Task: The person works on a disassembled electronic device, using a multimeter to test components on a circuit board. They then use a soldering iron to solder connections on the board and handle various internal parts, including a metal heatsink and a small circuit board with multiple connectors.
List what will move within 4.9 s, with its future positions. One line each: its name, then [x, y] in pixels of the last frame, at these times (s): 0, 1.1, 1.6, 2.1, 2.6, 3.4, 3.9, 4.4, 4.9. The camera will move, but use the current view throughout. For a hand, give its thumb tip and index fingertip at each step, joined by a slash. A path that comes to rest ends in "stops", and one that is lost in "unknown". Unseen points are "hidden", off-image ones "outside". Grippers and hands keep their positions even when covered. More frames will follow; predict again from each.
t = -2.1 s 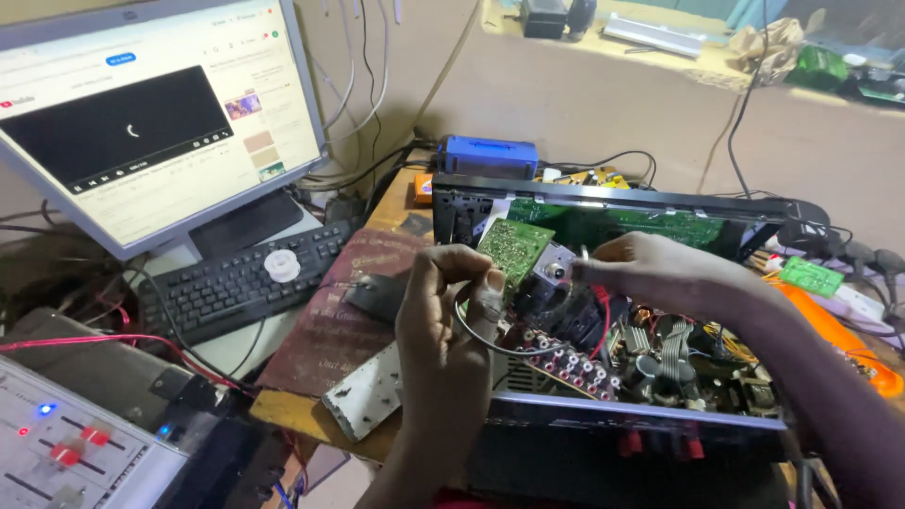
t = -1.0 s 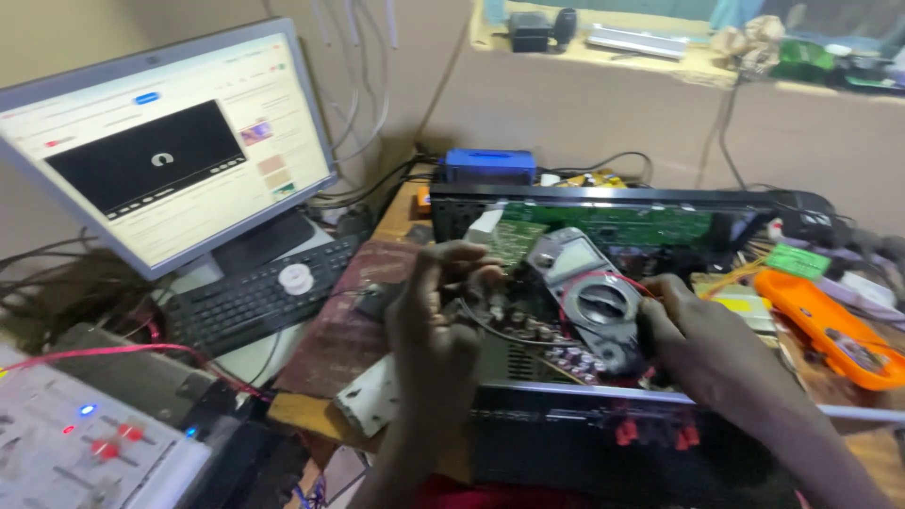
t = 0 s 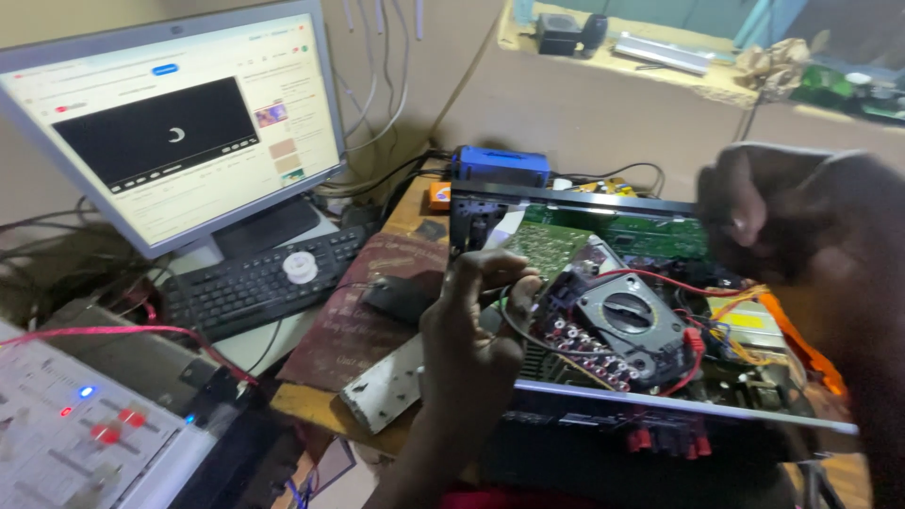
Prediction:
red multimeter probe with lead: [721, 291] [569, 246] [566, 238] [563, 230] [556, 252] [556, 261] [556, 261] [614, 231] [596, 300]
black multimeter probe with lead: [506, 297] [505, 299] [515, 301] [506, 305] [502, 306] [504, 310] [503, 310] [499, 311] [526, 362]
left hand: [527, 283]/[523, 269] [532, 288]/[524, 275] [529, 306]/[527, 283] [536, 290]/[526, 282] [532, 292]/[523, 279] [529, 296]/[529, 290] [530, 304]/[531, 293] [524, 304]/[525, 297] [544, 339]/[547, 345]
right hand: [772, 221]/[757, 241] [563, 250]/[550, 228] [593, 300]/[576, 279] [566, 219]/[544, 239] [552, 237]/[540, 261] [562, 244]/[541, 271] [559, 244]/[545, 274] [586, 190]/[561, 208] [602, 305]/[634, 253]

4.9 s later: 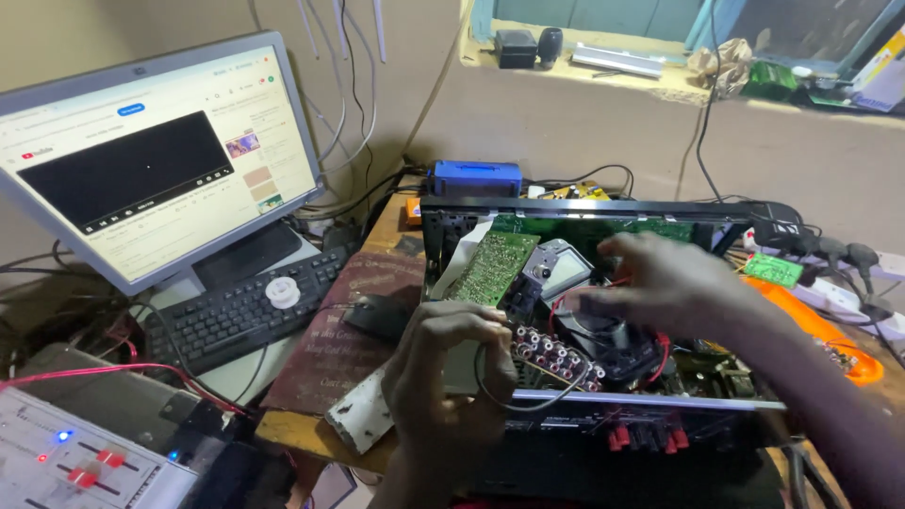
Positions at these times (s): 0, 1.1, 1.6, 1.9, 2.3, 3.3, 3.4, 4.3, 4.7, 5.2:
black digital multimeter: [594, 308] [679, 303] [652, 311] outside outside [755, 399] [745, 393] [762, 404] [773, 412] [773, 412]
green circuit board with RCA connectors: [520, 318] [520, 318] [520, 318] [520, 318] [520, 318] [520, 318] [520, 318] [520, 318] [491, 343] [491, 315]
red multimeter probe with lead: [563, 300] [653, 299] [631, 303] [870, 274] outside [765, 477] [768, 478] [802, 488] [825, 496] [825, 496]
black multimeter probe with lead: [481, 361] [618, 477] [644, 488] [681, 408] [832, 416] hidden hidden hidden hidden hidden
left hand: [497, 338]/[499, 343] [641, 439]/[660, 461] [658, 454]/[685, 467] [645, 444]/[686, 442] [867, 475]/[843, 386] [841, 504]/[884, 462] outside [532, 296]/[530, 229] [465, 324]/[424, 250] [481, 345]/[461, 263]
right hand: [566, 304]/[596, 252] [671, 301]/[709, 265] [651, 309]/[680, 272] [777, 300]/[797, 260] outside [771, 412]/[769, 391] [779, 423]/[766, 391] [705, 335]/[692, 305] [511, 395]/[501, 349] [507, 369]/[511, 343]

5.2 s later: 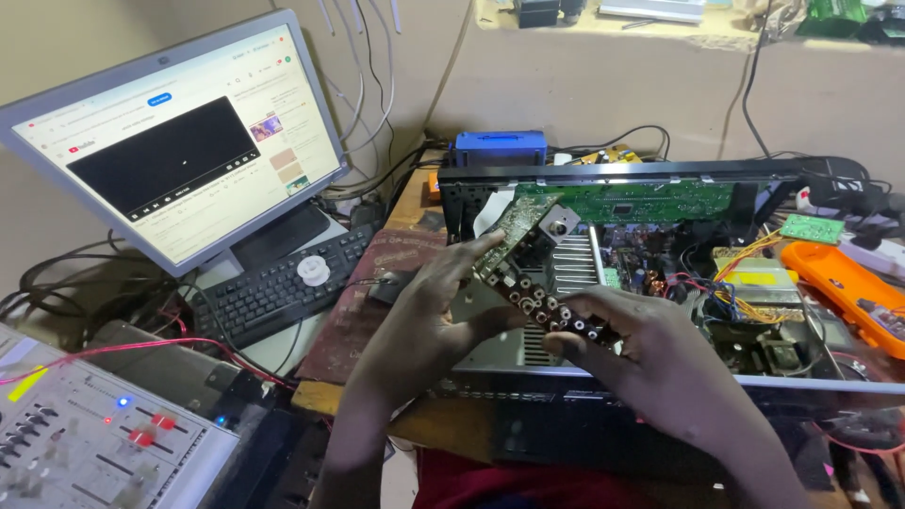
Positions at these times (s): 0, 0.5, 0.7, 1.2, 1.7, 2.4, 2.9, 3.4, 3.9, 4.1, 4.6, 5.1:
green circuit board with RCA connectors: [534, 287] [538, 275] [541, 243] [551, 230] [573, 228] [601, 227] [607, 231] [597, 231] stops
blue soldering iron: hidden hidden hidden hidden hidden outside outside outside [819, 296] [795, 289] [798, 291] [788, 293]
left hand: [525, 319]/[500, 233] [519, 297]/[501, 222] [526, 252]/[506, 209] [564, 200]/[596, 151] [599, 209]/[616, 165] [574, 226]/[619, 162] [588, 230]/[637, 155] [604, 242]/[632, 158] stops
right hand: [552, 344]/[555, 317] [556, 328]/[560, 294] [578, 265]/[579, 243] [627, 199]/[602, 186] outside outside outside outside [755, 268]/[769, 265] [730, 266]/[745, 258] [729, 266]/[745, 253] [722, 268]/[737, 258]

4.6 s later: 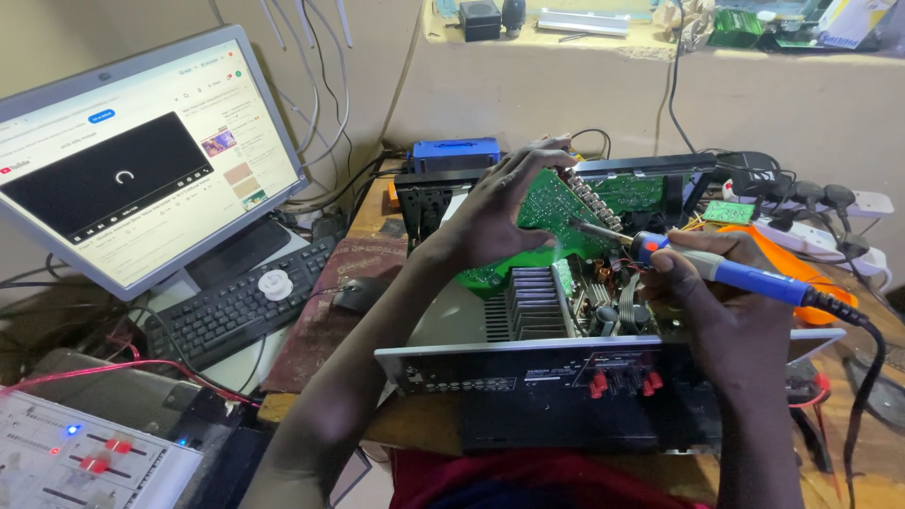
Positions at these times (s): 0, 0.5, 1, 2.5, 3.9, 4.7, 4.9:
green circuit board with RCA connectors: [546, 223] [546, 223] [547, 222] [550, 223] [567, 225] [566, 238] [564, 236]
blue soldering iron: [704, 266] [699, 268] [698, 270] [702, 262] [751, 293] [735, 304] [731, 301]
right hand: [663, 254]/[677, 241] [658, 257]/[671, 247] [654, 257]/[665, 251] [662, 250]/[673, 239] [724, 283]/[733, 276] [705, 292]/[722, 279] [702, 290]/[718, 276]

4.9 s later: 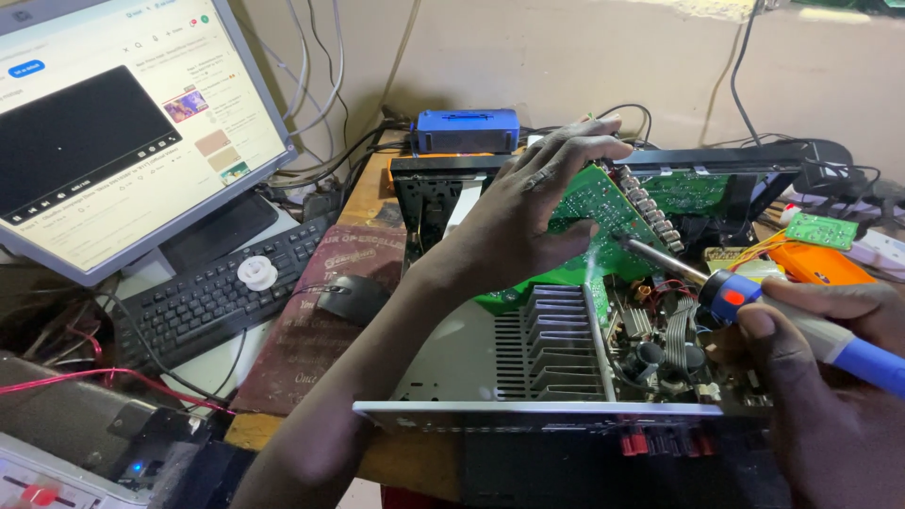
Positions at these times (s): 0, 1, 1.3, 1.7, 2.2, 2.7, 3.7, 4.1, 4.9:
blue soldering iron: [789, 322] [790, 319] [782, 320] [786, 315] [793, 315] [798, 314] [803, 303] stops
right hand: [754, 307]/[773, 289] [754, 306]/[779, 289] [750, 304]/[769, 291] [749, 301]/[774, 287] [753, 304]/[775, 283] [758, 300]/[781, 279] [770, 283]/[773, 270] [768, 283]/[777, 272] [762, 288]/[777, 274]

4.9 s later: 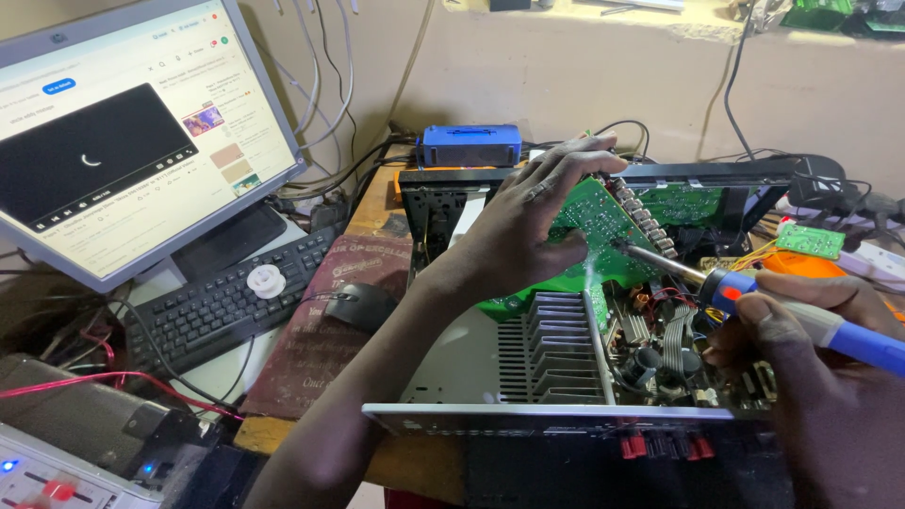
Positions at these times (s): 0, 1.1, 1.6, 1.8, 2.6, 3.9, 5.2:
green circuit board with RCA connectors: [590, 239] [588, 238] [589, 240] [590, 238] [568, 242] [521, 248] [532, 257]
blue soldering iron: [789, 314] [777, 324] [782, 329] [778, 327] [897, 306] outside hidden
left hand: [581, 245]/[620, 171] [579, 246]/[619, 172] [580, 246]/[620, 174] [579, 246]/[621, 173] [555, 250]/[550, 186] [643, 283]/[681, 224] [529, 222]/[535, 161]
right hand: [752, 296]/[766, 283] [744, 312]/[753, 299] [750, 315]/[764, 302] [741, 313]/[757, 301] outside/[878, 355] outside [774, 322]/[763, 339]

